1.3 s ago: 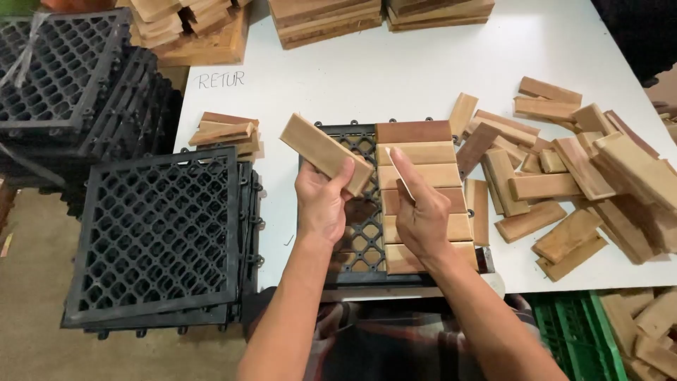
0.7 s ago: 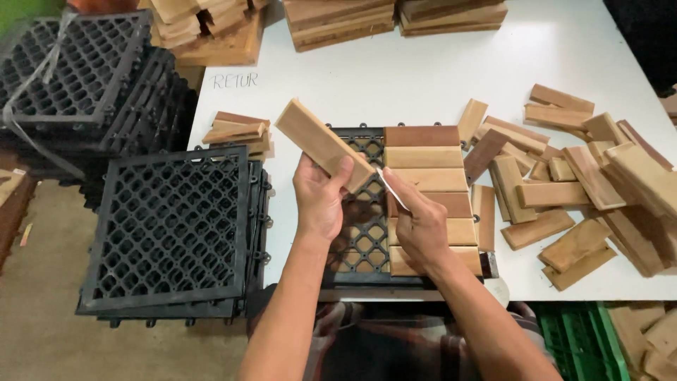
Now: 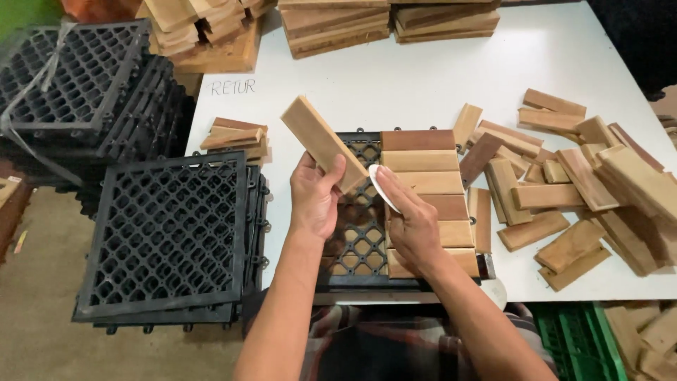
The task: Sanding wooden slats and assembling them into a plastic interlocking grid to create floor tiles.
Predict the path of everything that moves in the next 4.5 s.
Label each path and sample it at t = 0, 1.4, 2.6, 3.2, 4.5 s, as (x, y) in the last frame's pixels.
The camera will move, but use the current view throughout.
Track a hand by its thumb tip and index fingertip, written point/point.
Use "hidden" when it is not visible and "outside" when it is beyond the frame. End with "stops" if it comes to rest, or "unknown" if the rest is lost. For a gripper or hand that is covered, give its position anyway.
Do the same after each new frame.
light wooden slat: (324, 144) (338, 149) (329, 143) (336, 149) (348, 169)
round white sandpaper disc: (383, 188) (382, 196) (384, 208) (382, 210) (388, 211)
left hand: (344, 156)/(329, 141) (352, 164)/(346, 149) (348, 171)/(340, 151) (349, 169)/(343, 155) (359, 172)/(351, 170)
right hand: (398, 197)/(377, 176) (382, 202)/(372, 184) (371, 222)/(372, 204) (366, 228)/(366, 203) (388, 213)/(378, 198)

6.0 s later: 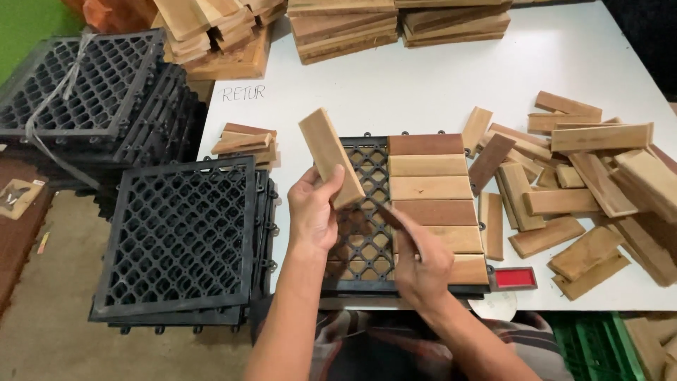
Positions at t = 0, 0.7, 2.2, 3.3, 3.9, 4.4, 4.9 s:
light wooden slat: (331, 159) (349, 168) (365, 208) (374, 194) (349, 144) stops
tan wooden slat: (562, 201) (562, 201) (562, 201) (562, 201) (562, 201) (562, 201) (538, 202)
round white sandpaper disc: (400, 229) (425, 208) (410, 207) (493, 258) stops
left hand: (341, 167)/(334, 162) (356, 181)/(354, 168) (359, 182)/(372, 213) (379, 194)/(371, 184) (338, 158)/(328, 145) (334, 164)/(322, 127) (526, 224)/(520, 201)
right hand: (403, 229)/(389, 212) (427, 208)/(418, 186) (403, 210)/(400, 187) (392, 221)/(403, 190) (367, 160)/(370, 136) (376, 157)/(381, 132) (544, 210)/(534, 190)

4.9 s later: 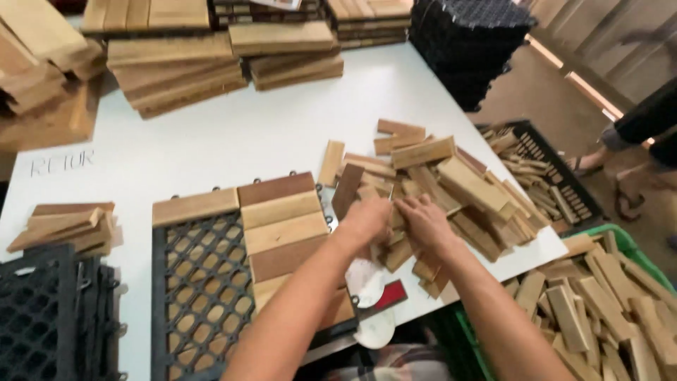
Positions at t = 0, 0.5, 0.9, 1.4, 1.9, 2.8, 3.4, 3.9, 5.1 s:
tan wooden slat: (396, 215) (326, 229) (247, 272) (245, 268) (237, 283) (230, 286) (227, 284) (245, 266) (227, 272)
round white sandpaper disc: (365, 283) (365, 283) (365, 283) (365, 283) (365, 283) (365, 283) (365, 283) hidden (264, 255)
left hand: (393, 237)/(384, 216) (319, 247)/(307, 182) (243, 284)/(226, 222) (224, 258)/(213, 236) (209, 256)/(207, 247) (192, 251)/(202, 250) (199, 255)/(220, 261) (237, 235)/(249, 234) (231, 258)/(239, 240)
right hand: (406, 218)/(395, 202) (333, 245)/(322, 200) (263, 284)/(252, 237) (247, 281)/(264, 237) (235, 295)/(264, 252) (227, 301)/(262, 259) (220, 304)/(259, 256) (283, 254)/(277, 234) (250, 234)/(260, 223)

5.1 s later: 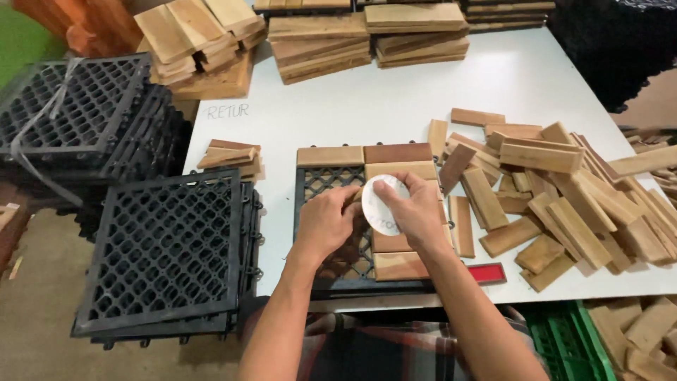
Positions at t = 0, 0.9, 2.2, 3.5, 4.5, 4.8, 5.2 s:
tan wooden slat: (358, 210) (344, 216) (348, 210) (345, 205) (343, 228) (348, 207) (343, 184)
round white sandpaper disc: (386, 204) (372, 199) (394, 189) (381, 184) (467, 274) (472, 261) (472, 261)
left hand: (357, 202)/(363, 190) (357, 222)/(348, 228) (357, 216)/(353, 208) (352, 207)/(347, 206) (343, 200)/(339, 179) (325, 190)/(319, 179) (301, 187)/(295, 171)
right hand: (375, 185)/(383, 179) (368, 171)/(372, 179) (402, 161)/(403, 169) (394, 198)/(373, 177) (443, 230)/(441, 207) (347, 233)/(365, 197) (368, 208)/(394, 172)

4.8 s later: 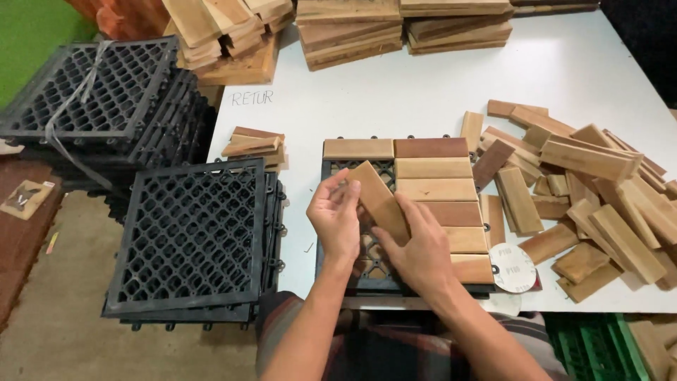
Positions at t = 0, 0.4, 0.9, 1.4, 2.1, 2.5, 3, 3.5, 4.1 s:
tan wooden slat: (379, 202) (375, 178) (377, 180) (375, 186) (446, 220) (433, 211) (400, 208) (386, 217) (404, 219)
round white sandpaper disc: (512, 268) (512, 268) (512, 268) (512, 268) (512, 268) (508, 266) (446, 213) (425, 215) (463, 198)
left hand: (356, 183)/(350, 172) (331, 179)/(325, 163) (335, 187)/(324, 161) (340, 192)/(336, 169) (452, 204)/(447, 213) (434, 198)/(436, 197) (409, 209)/(403, 208) (404, 220)/(404, 215) (417, 226)/(406, 219)
right hand: (377, 230)/(398, 193) (399, 204)/(430, 167) (413, 202)/(436, 167) (413, 205)/(432, 167) (513, 212)/(510, 208) (499, 266)/(512, 249) (440, 186)/(443, 188) (419, 186)/(428, 195) (466, 167)/(461, 183)

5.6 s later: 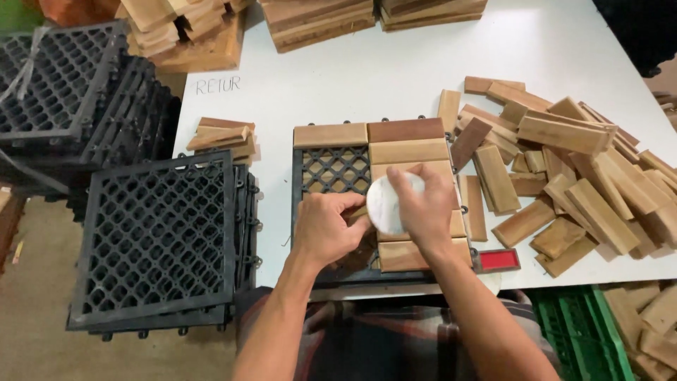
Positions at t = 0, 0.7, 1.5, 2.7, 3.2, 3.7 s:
tan wooden slat: (358, 215) (366, 209) (367, 205) (335, 152) (336, 153) (330, 152)
round white sandpaper disc: (394, 203) (486, 183) (503, 264) stops
left hand: (376, 218)/(369, 213) (372, 214)/(367, 198) (374, 203)/(369, 188) (317, 165)/(289, 147) (355, 165)/(333, 129) (365, 144)/(348, 118)
right hand: (389, 171)/(400, 182) (490, 156)/(492, 163) (388, 212)/(379, 176) (360, 167)/(372, 134) (384, 170)/(401, 136) (377, 163)/(401, 134)

